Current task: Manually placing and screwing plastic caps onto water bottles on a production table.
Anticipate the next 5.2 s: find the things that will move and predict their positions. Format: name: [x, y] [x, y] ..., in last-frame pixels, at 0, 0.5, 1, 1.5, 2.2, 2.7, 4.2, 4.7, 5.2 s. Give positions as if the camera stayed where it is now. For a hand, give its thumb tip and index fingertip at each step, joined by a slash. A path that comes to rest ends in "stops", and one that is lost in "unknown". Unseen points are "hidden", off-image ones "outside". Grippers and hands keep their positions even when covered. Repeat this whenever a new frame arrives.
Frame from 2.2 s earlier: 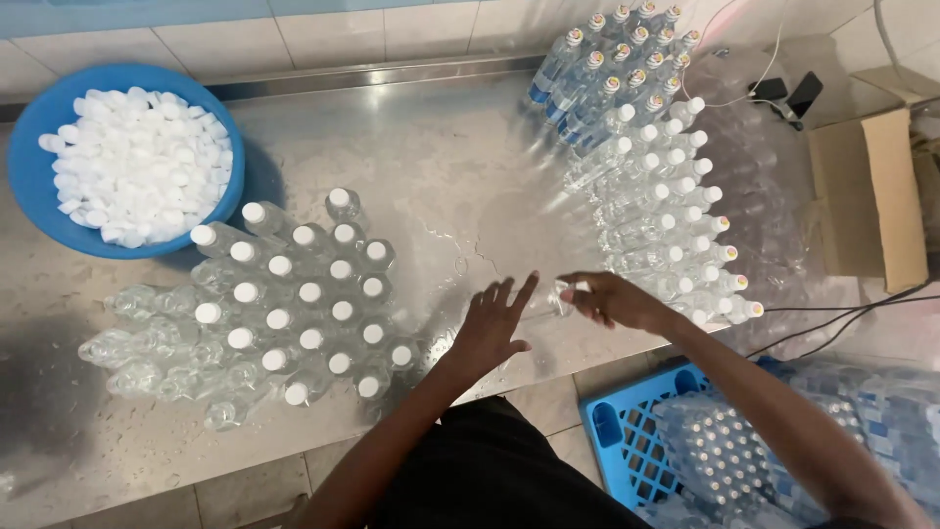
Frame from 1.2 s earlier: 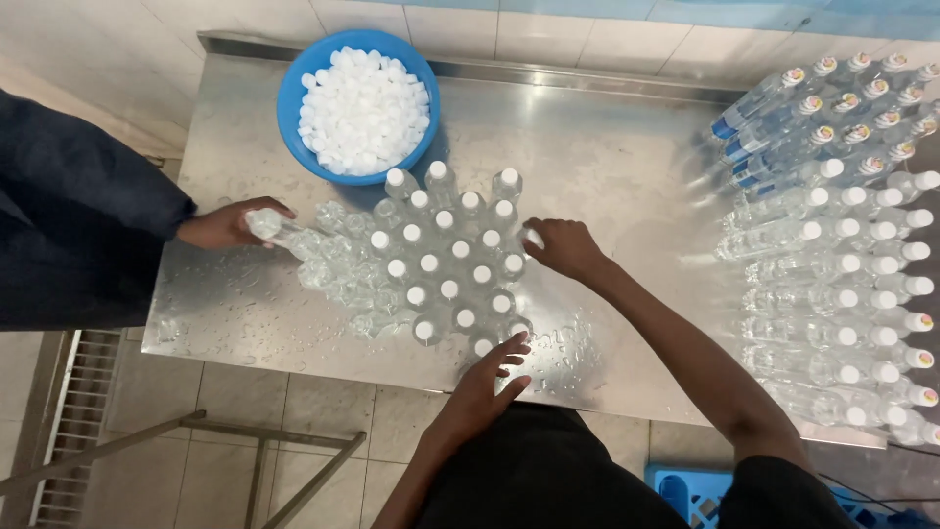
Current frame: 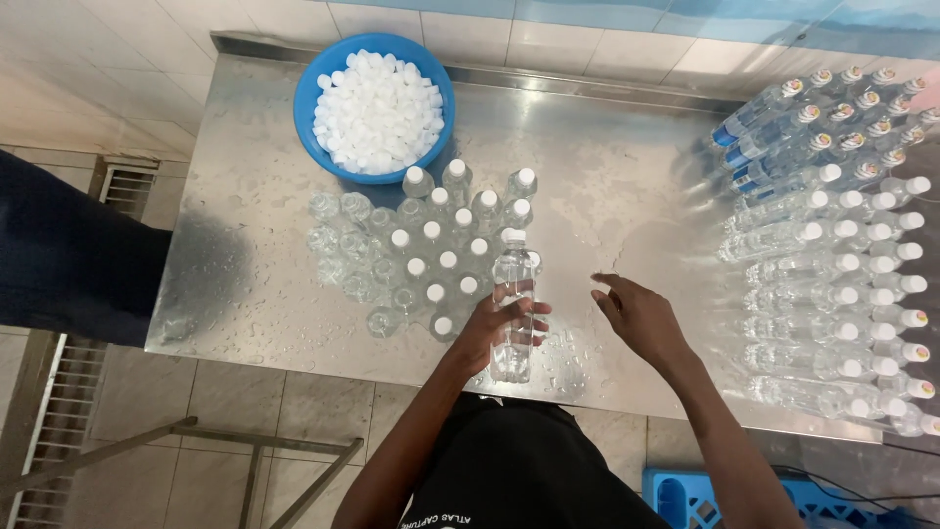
clear water bottle with white cap: [513, 310] [520, 350] [531, 362] [541, 378] [544, 379] [578, 376] [765, 278] stops
clear water bottle with white cap: [517, 216] [517, 216] [517, 216] [517, 216] [517, 216] [517, 216] [516, 216] [550, 281] [486, 313]
left hand: [528, 300]/[531, 289] [538, 363]/[555, 336] [552, 389]/[554, 350] [562, 403]/[568, 366] [570, 407]/[572, 374] [587, 363]/[623, 363] [528, 328]/[521, 301] [565, 333]/[537, 252] [501, 293]/[504, 292]
right hand: [596, 293]/[595, 278] [586, 278]/[587, 273] [600, 354]/[603, 320] [617, 374]/[625, 368] [629, 393]/[630, 388] [653, 468]/[676, 445] [511, 216]/[518, 198] [552, 279]/[548, 251] [565, 272]/[561, 256]

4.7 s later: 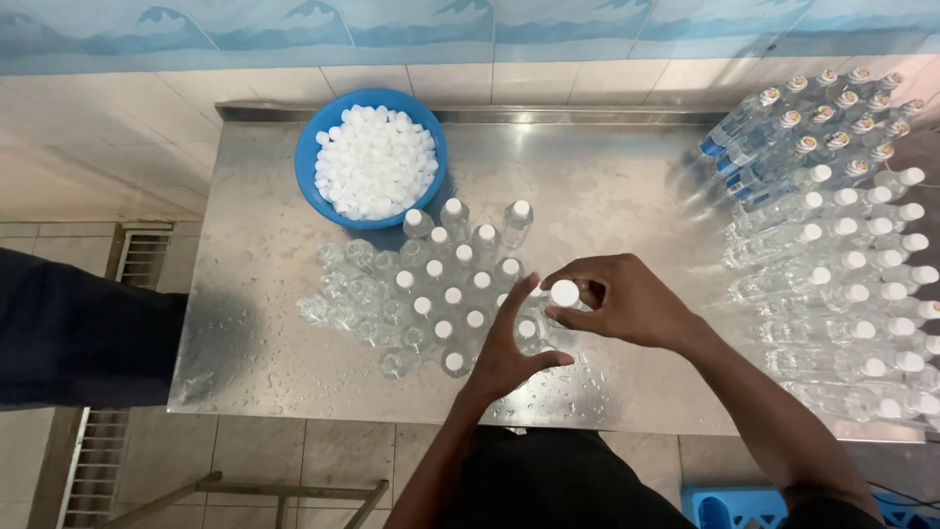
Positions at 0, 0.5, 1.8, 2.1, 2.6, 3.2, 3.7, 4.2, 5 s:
clear water bottle with white cap: [552, 312] [494, 347] [550, 408] [574, 412] [574, 417] [621, 429] [701, 400] [741, 338] [776, 303]
left hand: [573, 362]/[538, 283] [507, 326]/[511, 323] [592, 430]/[584, 393] [594, 454]/[592, 398] [614, 433]/[619, 420] [633, 460]/[646, 424] [719, 399]/[750, 410] [677, 409]/[711, 350] [598, 408]/[598, 377]
right hand: [554, 311]/[547, 283] [567, 300]/[562, 284] [630, 361]/[634, 357] [645, 439]/[658, 424] [670, 370]/[668, 372] [692, 476]/[695, 470] [736, 478]/[723, 487] [768, 331]/[773, 324] [744, 295]/[778, 273]

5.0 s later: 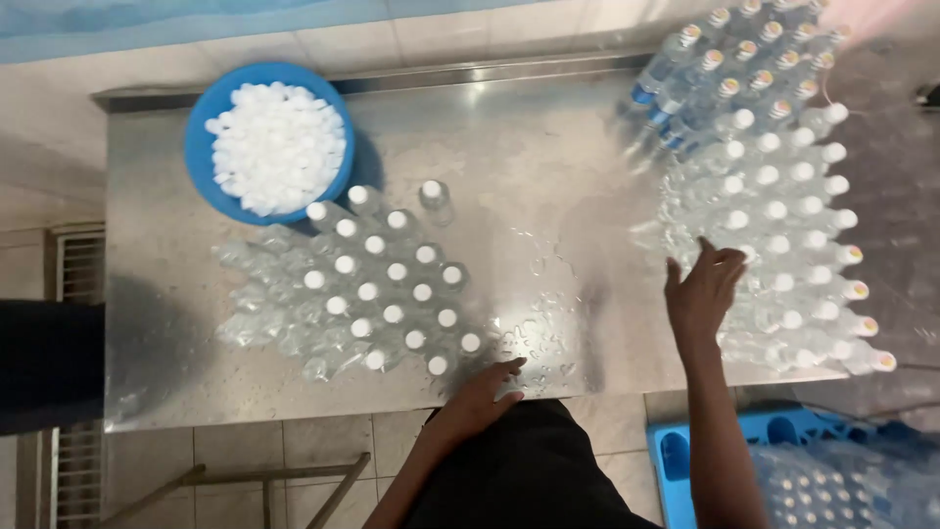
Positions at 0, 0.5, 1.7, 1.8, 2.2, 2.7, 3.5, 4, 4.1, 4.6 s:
clear water bottle with white cap: [429, 263] [423, 260] [422, 333] [424, 331] [428, 346] [481, 366] [508, 378] [519, 388] [517, 397] [519, 414]
left hand: [519, 395]/[523, 361] [461, 414]/[467, 382] [431, 328]/[432, 313] [432, 326]/[433, 312] [437, 361]/[446, 325] [477, 412]/[491, 352] [499, 407]/[526, 356] [523, 427]/[535, 367] [517, 434]/[539, 379] [535, 443]/[548, 421]
right hand: [663, 264]/[693, 239] [416, 264]/[423, 245] [506, 298]/[508, 285] [503, 297]/[504, 285] [490, 291]/[472, 261] [558, 356]/[555, 340] [586, 416]/[588, 399] [592, 362]/[597, 369] [588, 411]/[604, 410] [611, 380]/[606, 375]

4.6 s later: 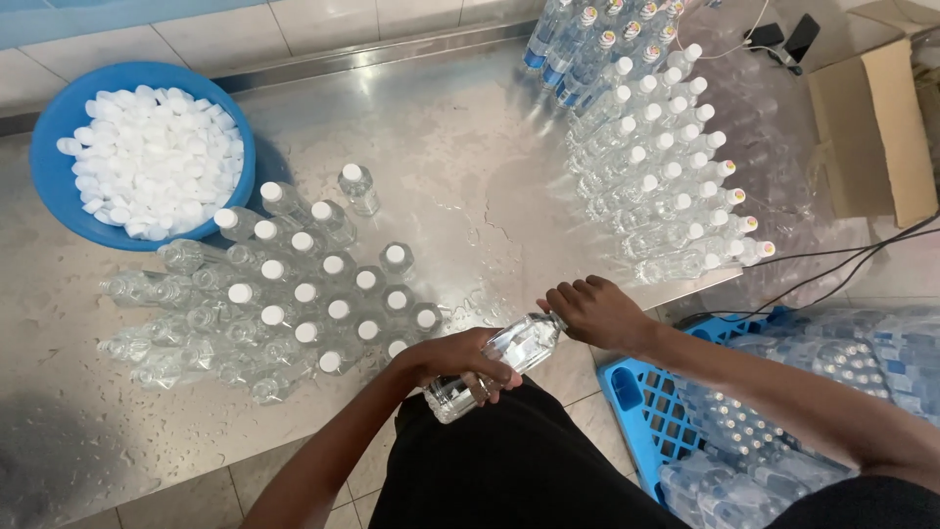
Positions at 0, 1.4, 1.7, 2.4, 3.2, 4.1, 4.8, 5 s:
clear water bottle with white cap: [493, 366] [624, 220] stops
clear water bottle with white cap: [397, 263] [397, 263] [397, 263] [410, 273] [373, 307] [431, 364] [461, 380] [476, 369]
left hand: [518, 380]/[523, 361] [531, 351]/[534, 294] [510, 355]/[499, 311] [411, 359]/[395, 321] [388, 299]/[395, 292] [444, 391]/[440, 345] [470, 407]/[463, 348] [486, 401]/[472, 347]
right hand: [570, 311]/[564, 308] [637, 219]/[650, 208] [596, 232]/[610, 192] [412, 272]/[418, 250] [467, 283]/[471, 259] [510, 341]/[516, 326] [540, 365]/[545, 347] [540, 356]/[537, 331]

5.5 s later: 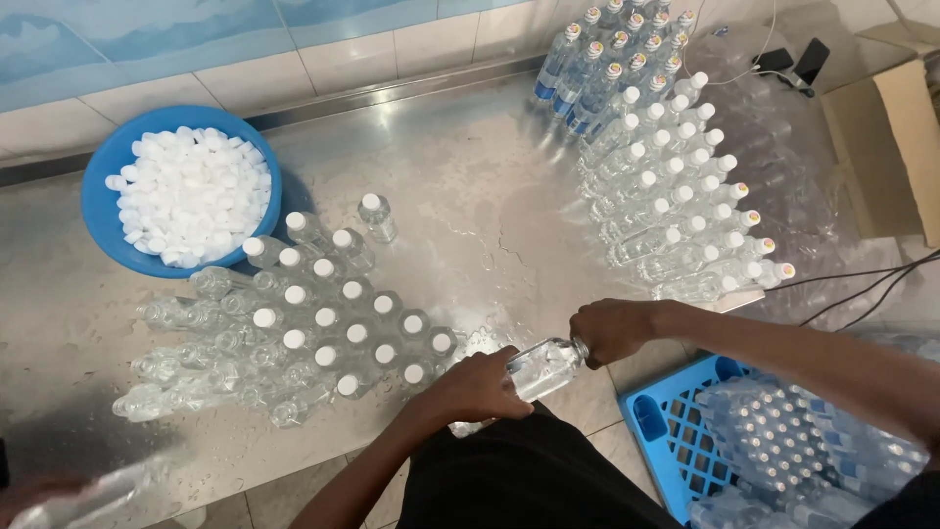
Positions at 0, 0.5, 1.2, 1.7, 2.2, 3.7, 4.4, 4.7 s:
clear water bottle with white cap: [517, 384] [528, 382] [598, 347] [651, 275] stops
clear water bottle with white cap: [378, 219] [378, 219] [378, 219] [378, 219] [378, 219] [413, 332] [480, 388] [498, 368]
left hand: [542, 417]/[521, 372] [546, 385]/[546, 391] [595, 333]/[612, 317] [559, 371]/[560, 321] [496, 389]/[486, 347] [399, 334]/[404, 309] [477, 425]/[476, 368] [494, 408]/[490, 358]
right hand: [590, 362]/[598, 354] [602, 322]/[607, 325] [664, 372]/[641, 351] [665, 278]/[679, 263] [398, 225]/[406, 189] [490, 292]/[484, 281] [540, 348]/[546, 334] [551, 344]/[543, 313]

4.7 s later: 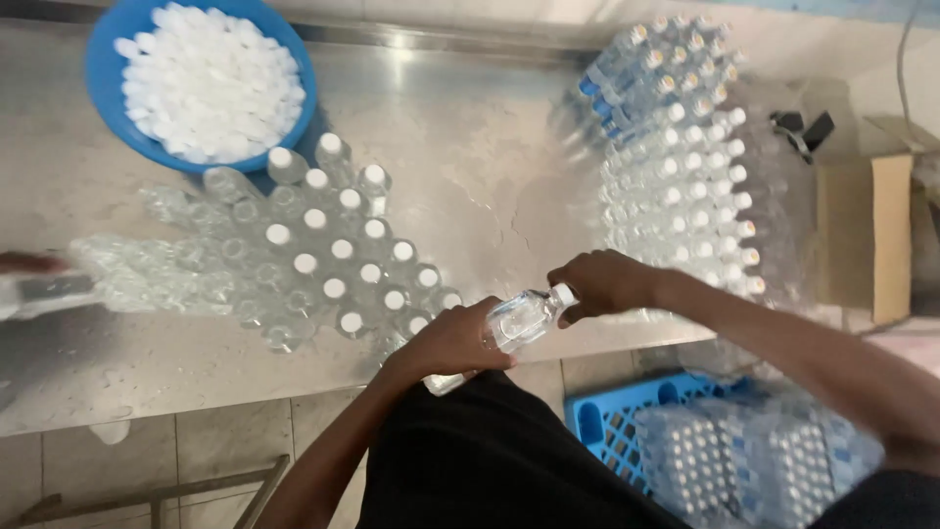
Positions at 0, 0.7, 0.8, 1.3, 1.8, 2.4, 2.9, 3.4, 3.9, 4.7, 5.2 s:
clear water bottle with white cap: [498, 338] [502, 355] [502, 346] [567, 386] [612, 364] [656, 315] [656, 315] [656, 315] [656, 315] [656, 315] hidden
clear water bottle with white cap: [449, 303] [449, 303] [449, 303] [449, 303] [449, 303] [449, 303] [449, 303] [463, 311] [407, 297] [414, 315] [450, 340]
left hand: [515, 367]/[511, 322] [526, 386]/[523, 361] [530, 370]/[527, 354] [604, 399]/[599, 369] [603, 365]/[646, 339] [541, 346]/[544, 312] [474, 349]/[479, 339] [455, 363]/[434, 309] [428, 288]/[422, 260] [438, 321]/[435, 283] [472, 349]/[473, 311]
right hand: [565, 323]/[561, 294] [574, 349]/[574, 338] [586, 325]/[575, 310] [646, 400]/[629, 387] [670, 377]/[663, 368] [681, 315]/[696, 308] [464, 310]/[464, 281] [472, 326]/[484, 306] [476, 249]/[478, 222] [472, 246]/[458, 219] [512, 282]/[504, 263]

